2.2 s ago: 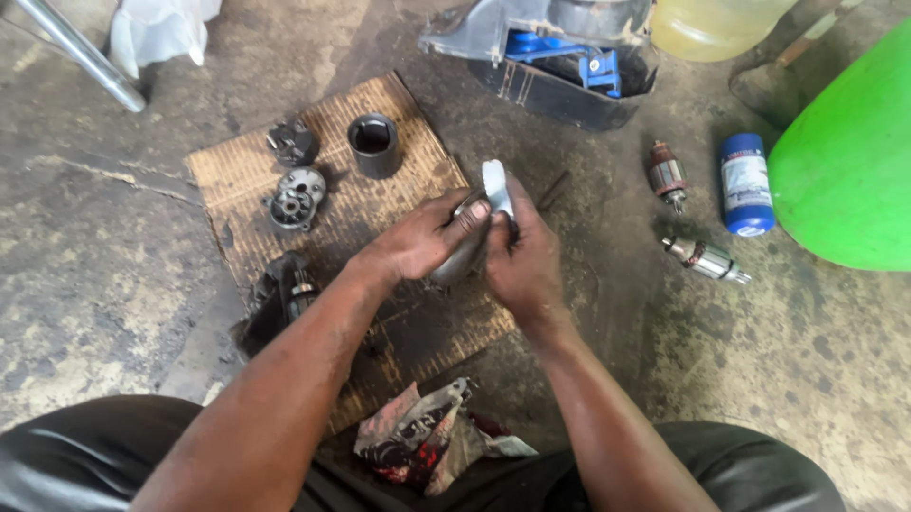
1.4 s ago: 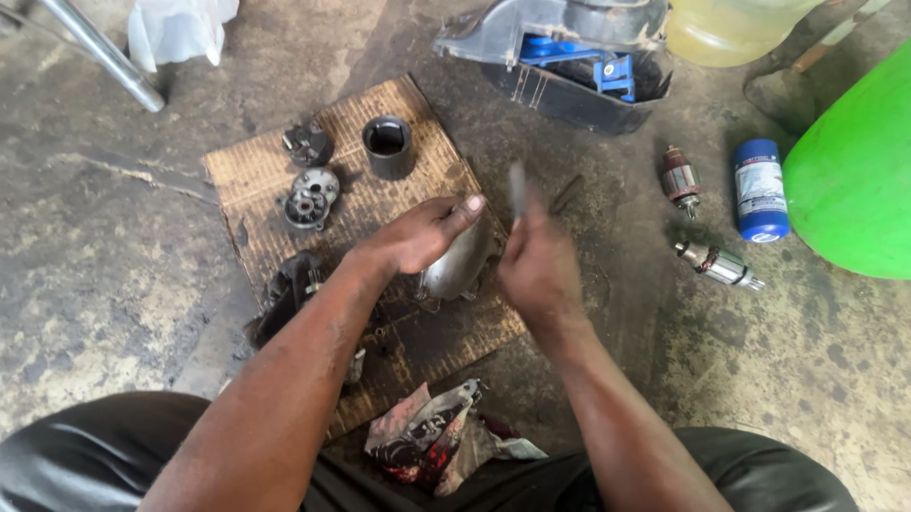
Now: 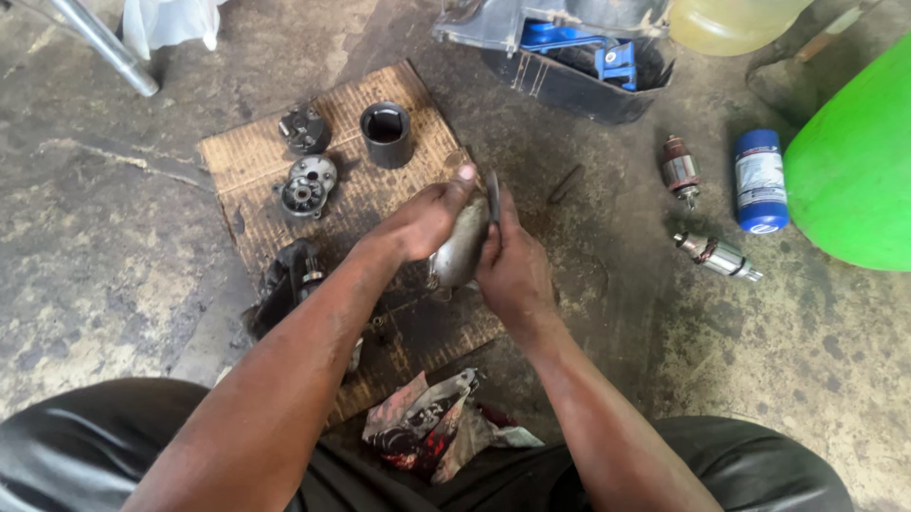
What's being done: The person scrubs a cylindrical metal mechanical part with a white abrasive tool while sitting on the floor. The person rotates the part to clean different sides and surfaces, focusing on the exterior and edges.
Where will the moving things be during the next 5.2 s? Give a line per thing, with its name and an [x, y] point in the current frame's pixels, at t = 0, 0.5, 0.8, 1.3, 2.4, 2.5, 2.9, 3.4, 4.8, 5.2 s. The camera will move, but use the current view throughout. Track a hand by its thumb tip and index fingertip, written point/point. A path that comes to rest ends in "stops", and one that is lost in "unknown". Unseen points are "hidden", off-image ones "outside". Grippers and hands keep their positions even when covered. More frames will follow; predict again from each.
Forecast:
flat white abrasive strip: [494, 198] [496, 212] [498, 208] [496, 204] [519, 198] [536, 215] [521, 223] [518, 214] [512, 219] [510, 210]
left hand: [470, 169]/[465, 196] [472, 170]/[468, 198] [468, 170]/[468, 196] [469, 167]/[457, 192] [483, 179]/[479, 199] [481, 178]/[477, 196] [490, 182]/[479, 204] [498, 185]/[495, 206] [488, 171]/[478, 202] [480, 170]/[472, 197]
right hand: [492, 229]/[502, 179] [493, 234]/[498, 187] [494, 230]/[501, 180] [495, 230]/[497, 191] [535, 224]/[525, 205] [550, 225]/[550, 208] [507, 211]/[511, 199] [510, 209]/[518, 201] [501, 213]/[504, 202] [508, 212]/[514, 200]

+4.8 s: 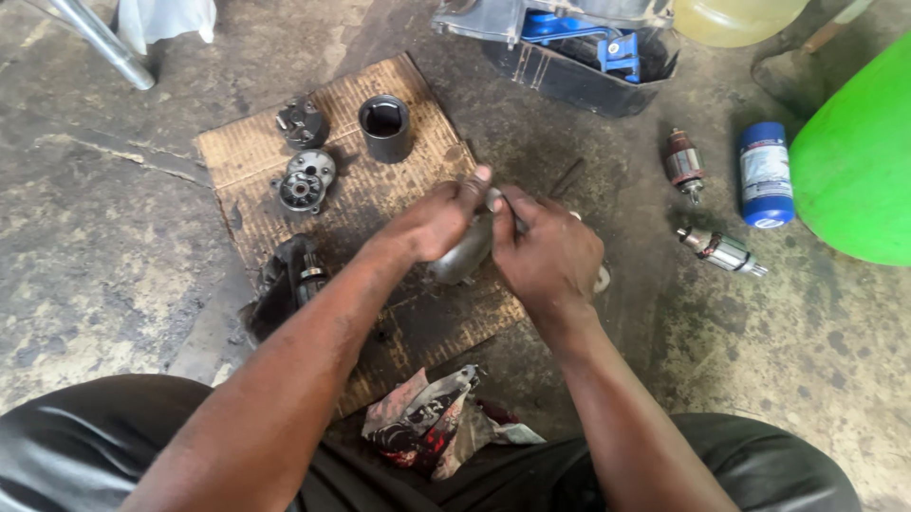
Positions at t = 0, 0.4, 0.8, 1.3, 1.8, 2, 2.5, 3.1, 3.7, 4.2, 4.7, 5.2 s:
flat white abrasive strip: [512, 215] [511, 205] [499, 194] [499, 195] [497, 194] [503, 193] [529, 205] [522, 204] [515, 203] [518, 206] [512, 191] [527, 213]
left hand: [488, 166]/[478, 197] [479, 164]/[472, 192] [485, 164]/[476, 188] [482, 165]/[475, 194] [482, 161]/[472, 186] [483, 163]/[467, 188] [494, 176]/[486, 197] [497, 182]/[499, 210] [497, 181]/[495, 205] [498, 187]/[492, 210] [496, 180]/[489, 209] [490, 178]/[483, 205]
right hand: [501, 208]/[505, 197] [509, 207]/[514, 195] [502, 211]/[508, 189] [500, 207]/[506, 184] [499, 210]/[506, 192] [502, 201]/[505, 178] [522, 204]/[527, 187] [499, 201]/[502, 184] [508, 198]/[509, 178] [517, 208]/[523, 185] [518, 209]/[519, 178] [534, 223]/[527, 202]

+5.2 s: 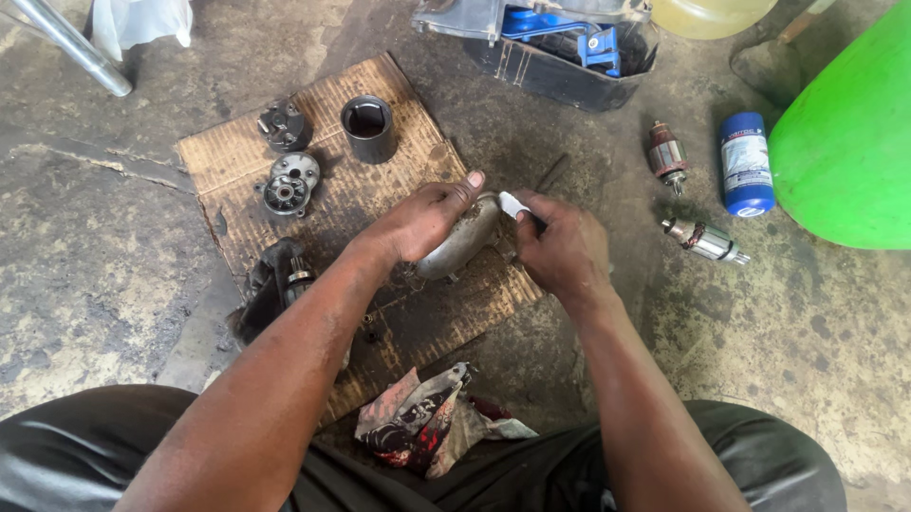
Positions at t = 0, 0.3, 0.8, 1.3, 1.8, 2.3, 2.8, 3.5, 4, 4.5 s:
flat white abrasive strip: [515, 208] [502, 203] [505, 214] [504, 213] [504, 213] [504, 210] [486, 193] [502, 192] [490, 197] [492, 194]
left hand: [477, 173]/[472, 201] [471, 171]/[458, 196] [466, 177]/[454, 192] [464, 179]/[452, 194] [463, 181]/[454, 195] [463, 188]/[443, 220] [467, 175]/[459, 197] [461, 173]/[451, 188] [461, 168]/[451, 192] [466, 166]/[455, 190]
right hand: [522, 217]/[515, 196] [519, 217]/[502, 192] [511, 218]/[504, 190] [505, 222]/[501, 196] [505, 219]/[502, 197] [503, 214]/[508, 206] [488, 200]/[493, 181] [500, 190]/[507, 177] [491, 195]/[496, 187] [496, 192]/[501, 184]

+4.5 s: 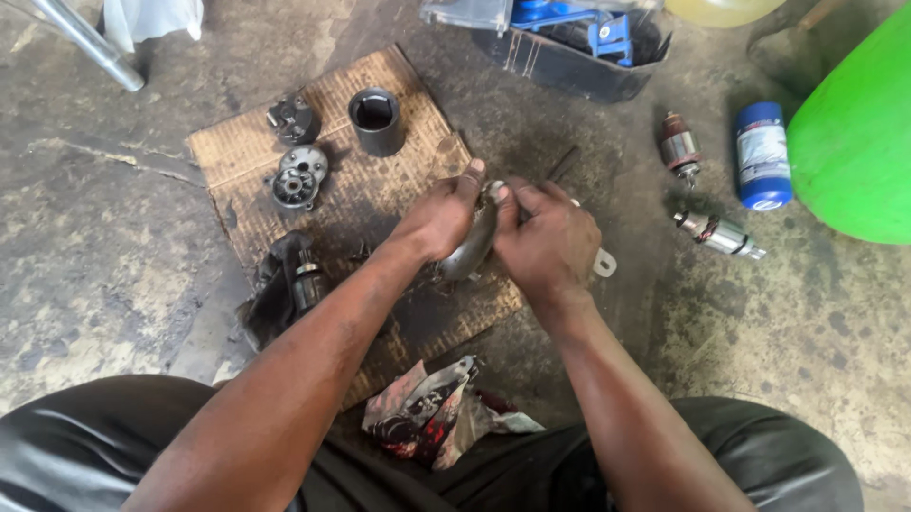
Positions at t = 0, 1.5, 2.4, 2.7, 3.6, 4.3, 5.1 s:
rounded gray metal housing: [471, 239] [470, 240] [469, 240] [470, 243] [480, 240] [476, 242] [487, 255]
flat white abrasive strip: [498, 191] [496, 194] [529, 197] [512, 199] [523, 204] [506, 259] [521, 179]
left hand: [472, 162]/[461, 186] [479, 166]/[467, 188] [482, 168]/[475, 191] [480, 164]/[484, 186] [477, 162]/[485, 196] [472, 150]/[478, 198] [508, 197]/[511, 228]
right hand: [503, 189]/[507, 180] [501, 197]/[502, 187] [504, 194]/[520, 191] [490, 194]/[498, 199] [509, 210]/[518, 193] [501, 227]/[500, 202] [514, 200]/[521, 184]

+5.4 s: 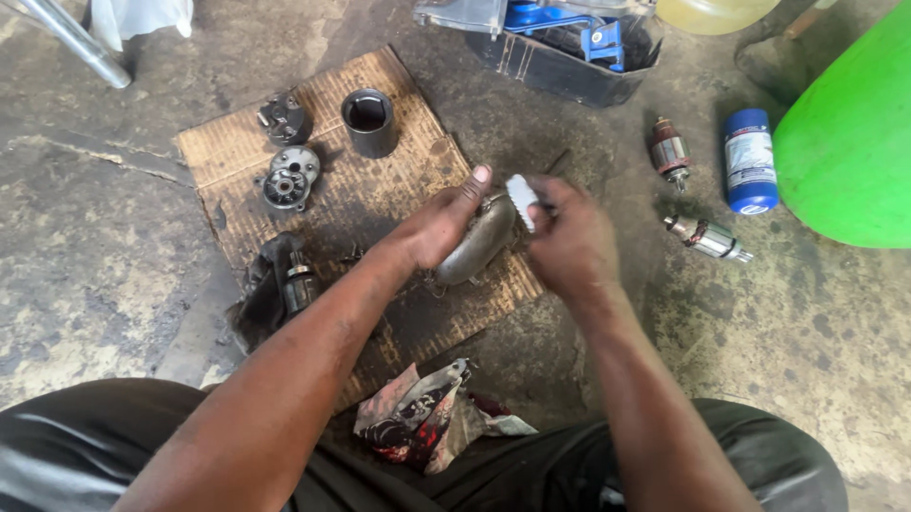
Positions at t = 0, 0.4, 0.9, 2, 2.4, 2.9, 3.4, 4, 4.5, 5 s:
rounded gray metal housing: [477, 242] [477, 246] [475, 246] [476, 242] [479, 246] [491, 218] [507, 214] [503, 220] [512, 217] [511, 216]
flat white abrasive strip: [522, 201] [504, 210] [501, 214] [507, 193] [505, 209] [529, 212] [529, 161] [511, 178] [520, 163] [535, 145]
left hand: [482, 169]/[487, 200] [489, 174]/[495, 206] [488, 176]/[485, 197] [469, 162]/[487, 194] [466, 161]/[472, 190] [507, 228]/[505, 190] [515, 254]/[518, 195] [517, 248]/[513, 202] [523, 248]/[513, 195] [521, 245]/[508, 188]
right hand: [536, 210]/[531, 183] [505, 219]/[506, 207] [509, 222]/[508, 216] [498, 206]/[503, 183] [503, 220]/[490, 186] [524, 228]/[520, 209] [534, 182]/[536, 148] [520, 202]/[515, 165] [541, 194]/[526, 165] [540, 178]/[537, 139]

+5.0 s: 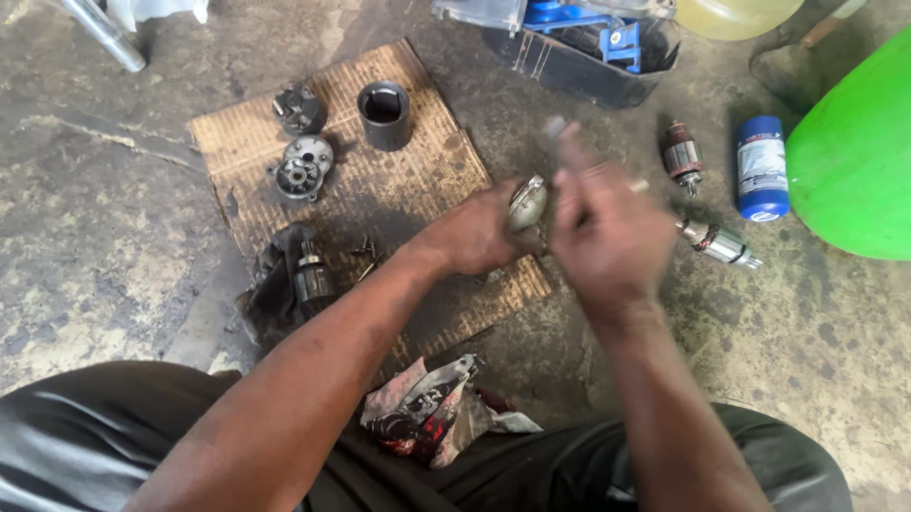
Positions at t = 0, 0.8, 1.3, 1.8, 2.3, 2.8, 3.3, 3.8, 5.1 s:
rounded gray metal housing: [527, 213] [525, 212] [525, 211] [525, 213] [533, 213] [523, 220] [519, 200] [516, 206] [493, 211]
flat white abrasive strip: [559, 142] [556, 145] [572, 144] [546, 171] [543, 174] [524, 190] [547, 216] [532, 207] [585, 171]
left hand: [536, 243]/[523, 185] [536, 242]/[522, 179] [536, 240]/[524, 184] [526, 243]/[515, 195] [544, 247]/[530, 216] [538, 238]/[527, 217] [530, 236]/[524, 191] [530, 240]/[524, 204] [507, 225]/[500, 173]
right hand: [562, 176]/[561, 136] [560, 176]/[565, 142] [569, 176]/[588, 129] [555, 190]/[548, 151] [561, 192]/[554, 155] [540, 210]/[535, 181] [545, 235]/[538, 206] [540, 224]/[534, 197] [589, 184]/[589, 165]

